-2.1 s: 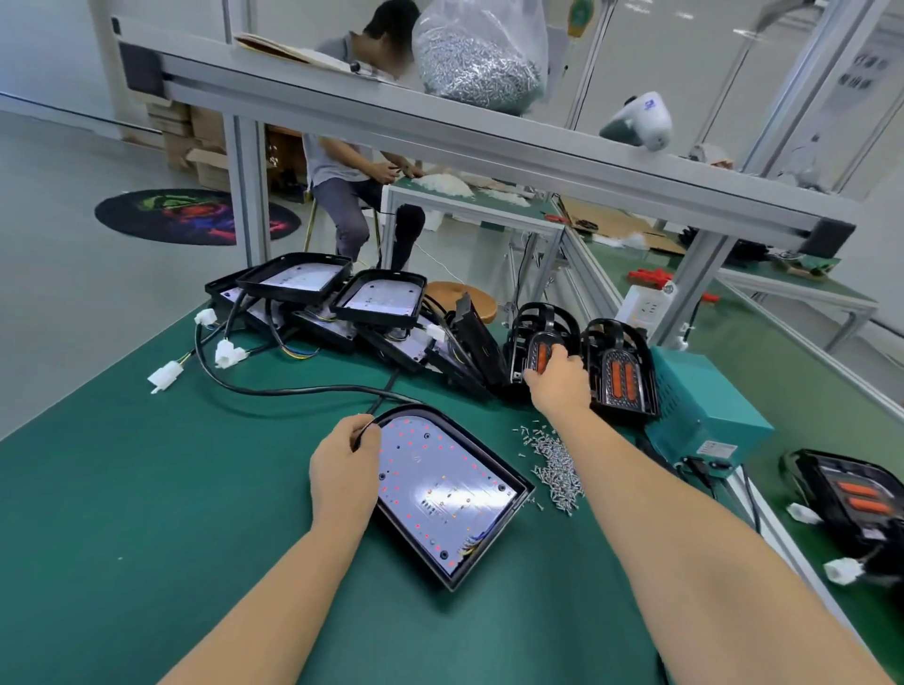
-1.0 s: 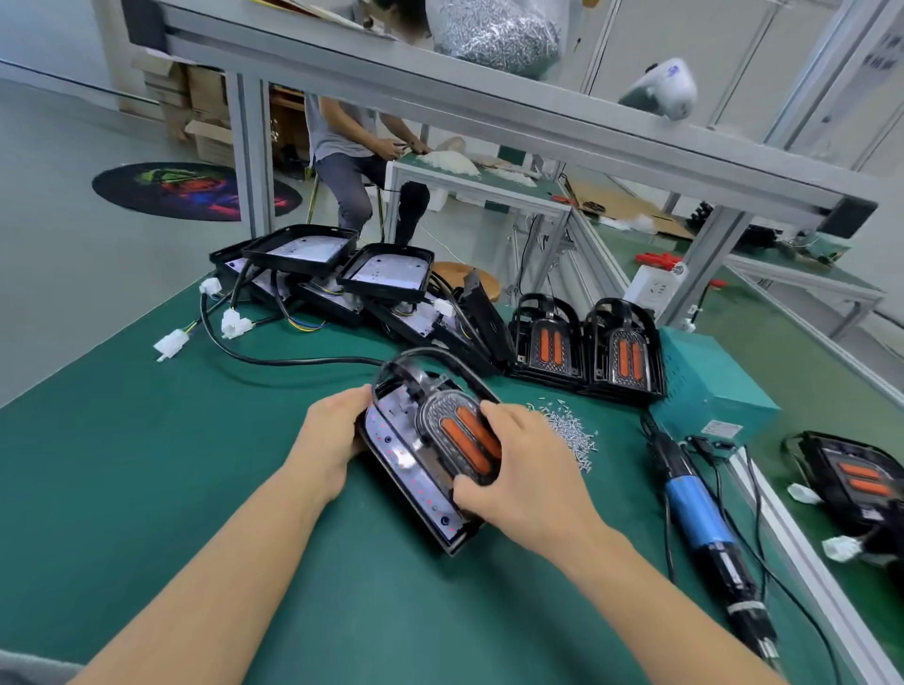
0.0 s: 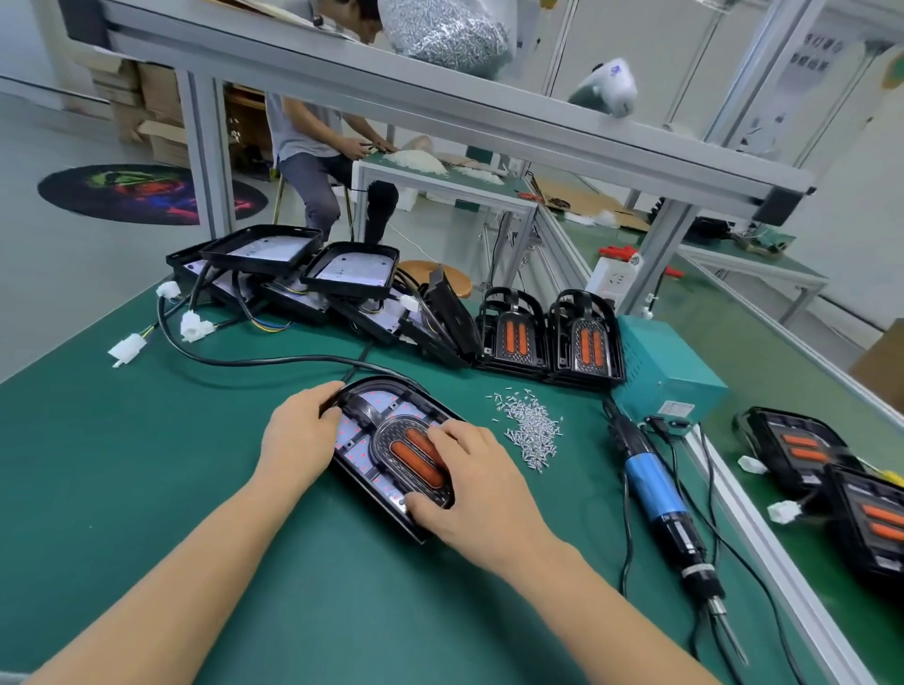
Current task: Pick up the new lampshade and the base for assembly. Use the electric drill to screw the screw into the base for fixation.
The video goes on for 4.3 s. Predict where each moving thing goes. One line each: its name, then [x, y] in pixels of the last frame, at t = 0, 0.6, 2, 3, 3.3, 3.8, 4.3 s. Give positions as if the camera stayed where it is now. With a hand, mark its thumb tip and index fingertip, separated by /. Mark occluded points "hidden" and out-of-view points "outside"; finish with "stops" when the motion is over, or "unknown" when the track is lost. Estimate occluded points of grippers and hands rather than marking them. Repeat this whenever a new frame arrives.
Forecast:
blue and black electric screwdriver: [654, 487] [662, 482] [655, 472] [657, 341] [610, 315] [591, 325] [600, 336]
left hand: [329, 410]/[351, 392] [324, 399]/[340, 382] [504, 407]/[502, 411] [432, 400]/[433, 393] [420, 402]/[431, 394] [420, 403]/[433, 395] [424, 397]/[429, 388]
right hand: [404, 489]/[422, 427] [660, 473]/[656, 452] [625, 493]/[651, 476] [641, 294]/[653, 294] [606, 276]/[628, 271] [600, 291]/[620, 278] [604, 302]/[628, 294]

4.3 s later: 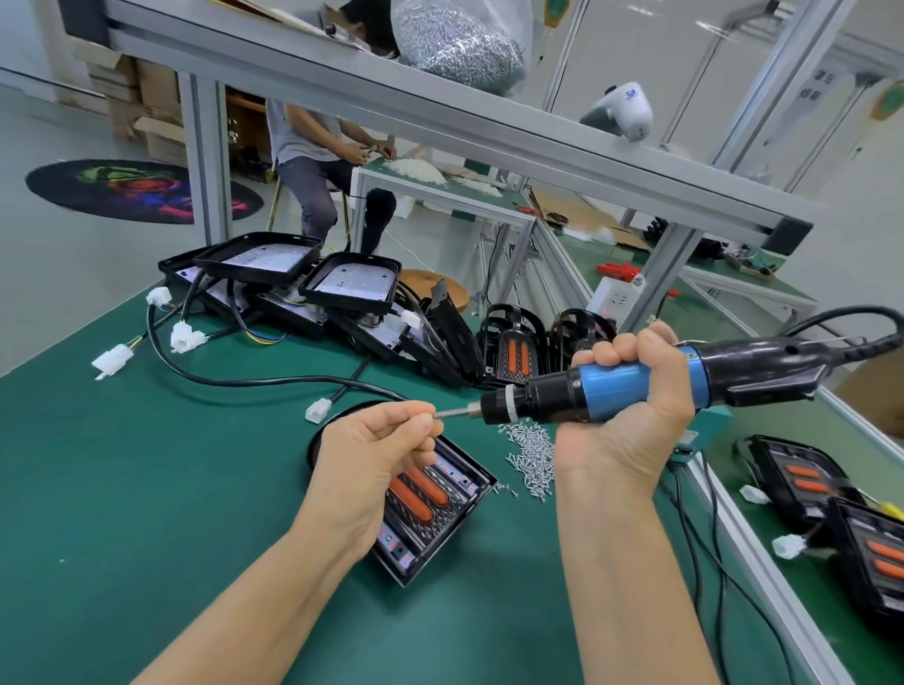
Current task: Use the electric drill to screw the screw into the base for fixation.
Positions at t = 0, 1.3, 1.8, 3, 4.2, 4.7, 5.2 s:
black lamp base with LED board and cable: [410, 494] [407, 486] [415, 485] [416, 483] [431, 485] stops
black lampshade with orange strips: [412, 491] [410, 484] [417, 484] [418, 481] [463, 492] stops
blue and black electric screwdriver: [638, 384] [516, 360] [510, 355] [482, 361] [748, 499] [769, 509] [769, 511]
left hand: [428, 424]/[434, 414] [409, 462]/[344, 396] [424, 461]/[357, 387] [423, 454]/[349, 393] [510, 438]/[517, 447] [512, 488]/[518, 481] [512, 464]/[525, 475]
right hand: [625, 335]/[650, 327] [493, 326]/[516, 313] [484, 322]/[507, 303] [446, 341]/[471, 316] [732, 448]/[772, 457] [748, 458]/[794, 462] [747, 458]/[795, 465]

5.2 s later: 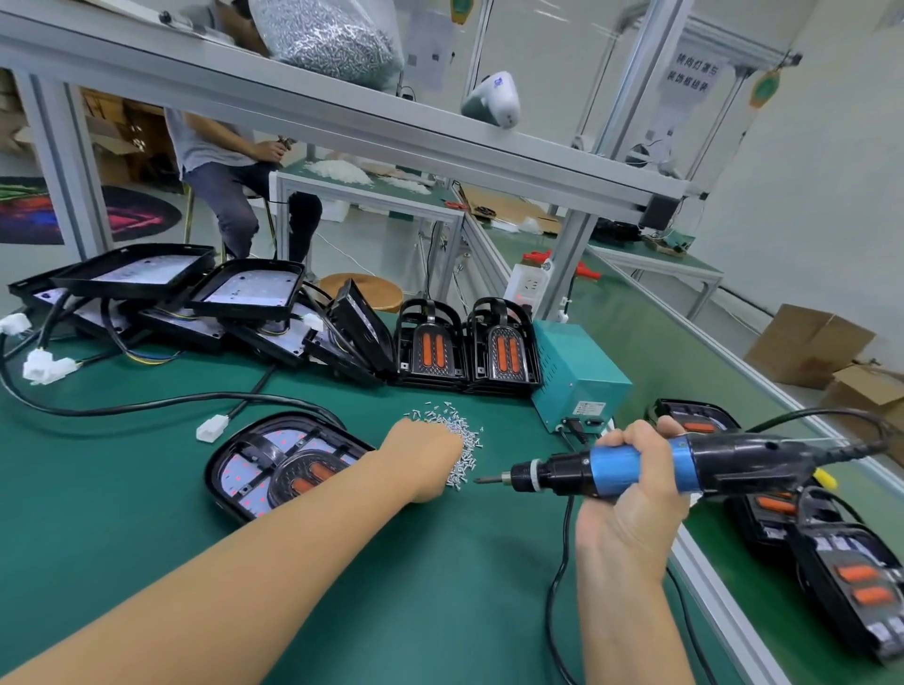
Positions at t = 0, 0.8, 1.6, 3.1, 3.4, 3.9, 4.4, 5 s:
blue and black electric screwdriver: [641, 468] [620, 424] [550, 408] [594, 416] [620, 439] [589, 438] [634, 423] [541, 397]
left hand: [423, 457]/[434, 466] [399, 465]/[397, 437] [345, 456]/[352, 465] [397, 436]/[397, 447] [415, 442]/[421, 455] [412, 463]/[419, 450] [426, 441]/[425, 451] [345, 457]/[342, 466]
right hand: [622, 421]/[659, 422] [604, 369]/[635, 367] [518, 369]/[552, 346] [571, 374]/[598, 363] [601, 395]/[629, 387] [575, 396]/[600, 389] [617, 378]/[643, 369] [521, 355]/[546, 336]

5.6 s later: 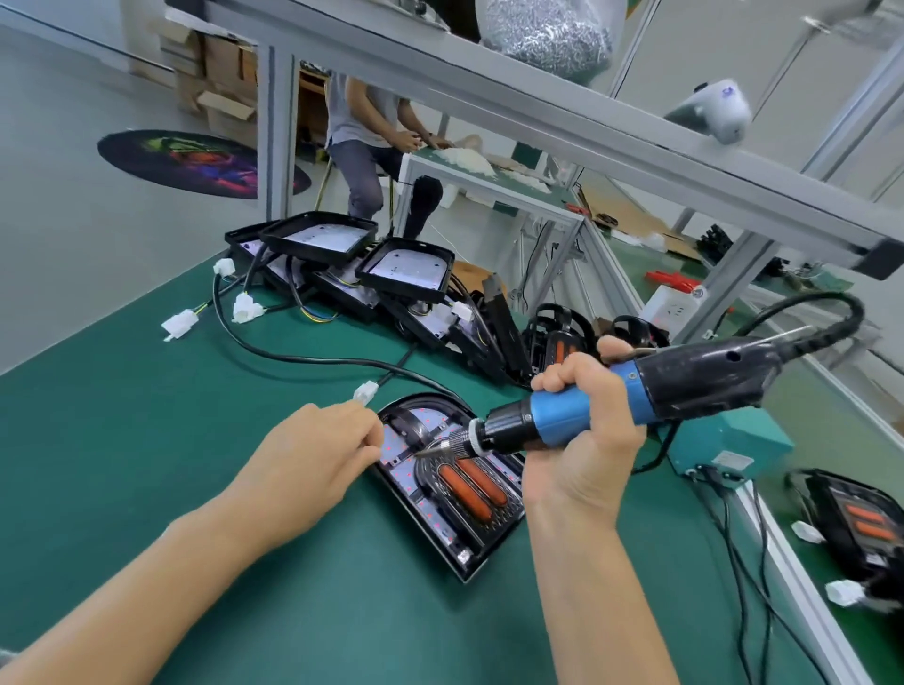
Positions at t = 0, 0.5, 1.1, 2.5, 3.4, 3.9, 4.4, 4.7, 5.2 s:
black lamp base with LED board and cable: [449, 483] [435, 482] [439, 485] [461, 476] [461, 476] [443, 485] [430, 482] [438, 480] [452, 477]
black lampshade with orange strips: [463, 482] [463, 482] [463, 482] [463, 482] [463, 482] [463, 482] [437, 483] [446, 480] [460, 479]
blue and black electric screwdriver: [590, 405] [503, 392] [496, 388] [720, 472] [736, 472] [763, 493] [603, 485] [584, 486] [606, 488]
left hand: [376, 434]/[374, 448] [383, 458]/[378, 462] [385, 456]/[380, 461] [533, 471]/[538, 470] [547, 436]/[558, 457] [349, 473]/[392, 451] [396, 457]/[342, 417] [403, 477]/[374, 458] [416, 471]/[405, 467]
right hand: [564, 364]/[596, 347] [482, 355]/[509, 338] [470, 352]/[487, 351] [707, 429]/[734, 427] [718, 425]/[755, 421] [735, 444]/[781, 427] [556, 434]/[597, 410] [537, 437]/[573, 410] [563, 439]/[591, 430]

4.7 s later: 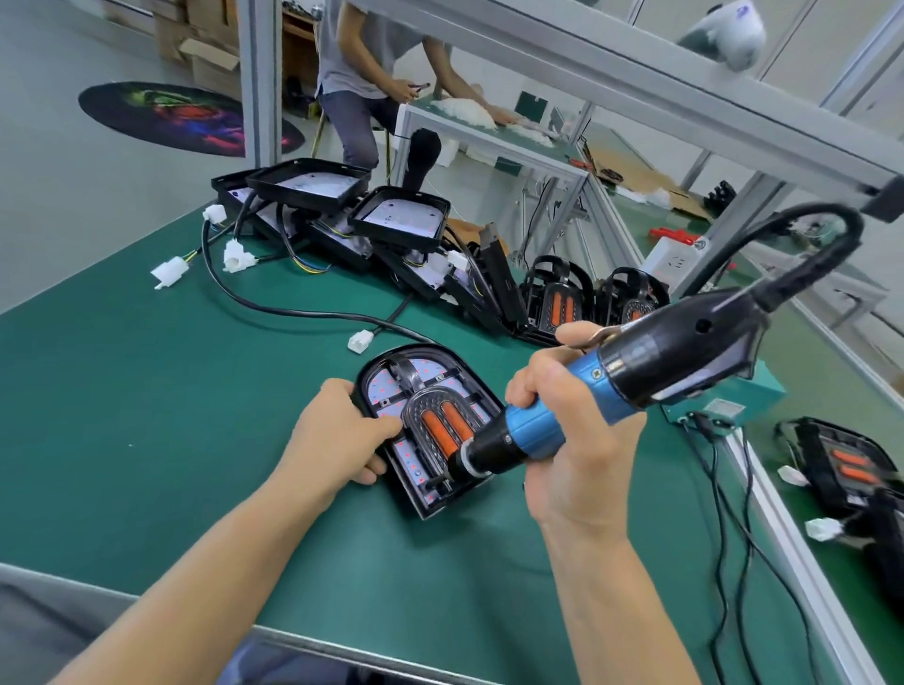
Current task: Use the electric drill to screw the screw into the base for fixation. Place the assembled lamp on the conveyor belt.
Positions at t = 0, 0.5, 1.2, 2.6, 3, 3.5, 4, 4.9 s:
black lamp base with LED board and cable: [432, 424] [446, 421] [451, 421] [447, 419] [448, 422] [451, 423] [457, 432] [461, 427]
black lampshade with orange strips: [441, 424] [454, 423] [459, 424] [453, 423] [454, 424] [455, 433] [454, 448] [457, 441]
blue and black electric screwdriver: [569, 407] [589, 403] [683, 412] [681, 478] [671, 475] [678, 480] stops
left hand: [398, 419]/[369, 401] [410, 413]/[400, 410] [418, 404]/[422, 408] [406, 396]/[419, 397] [408, 397]/[417, 396] [408, 397]/[421, 383] [401, 361]/[424, 367] [328, 321]/[348, 305]
right hand: [526, 367]/[562, 340] [550, 365]/[578, 354] [651, 361]/[689, 346] [651, 436]/[690, 458] [640, 443]/[691, 446] [477, 456]/[510, 406] [453, 502]/[472, 438] [447, 469]/[475, 433]

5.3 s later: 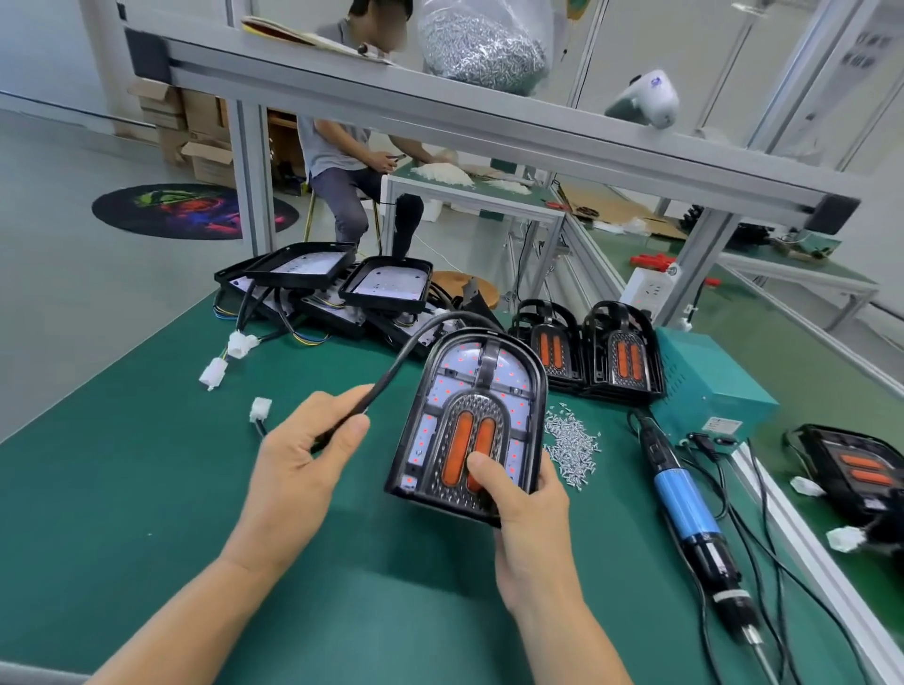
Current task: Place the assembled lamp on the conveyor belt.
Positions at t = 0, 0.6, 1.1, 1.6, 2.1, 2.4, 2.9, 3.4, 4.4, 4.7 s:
black lamp base with LED board and cable: [470, 424] [476, 402] [515, 408] [500, 401] [576, 382] [682, 405] [881, 446] outside [896, 460] [891, 459]
black lampshade with orange strips: [470, 435] [476, 416] [507, 420] [496, 409] [572, 389] [676, 407] [873, 447] outside outside [903, 442]
left hand: [364, 420]/[381, 389] [437, 402]/[437, 343] [462, 365]/[479, 333] [458, 369]/[478, 314] [535, 357]/[549, 322] [638, 362]/[649, 362] [812, 412]/[840, 409] [891, 435]/[882, 412] [845, 504]/[867, 460] [835, 500]/[868, 465]
right hand: [462, 466]/[483, 441] [467, 444]/[480, 413] [516, 439]/[482, 414] [498, 430]/[458, 417] [583, 411]/[555, 392] [685, 423]/[658, 411] [887, 460]/[859, 449] outside outside outside

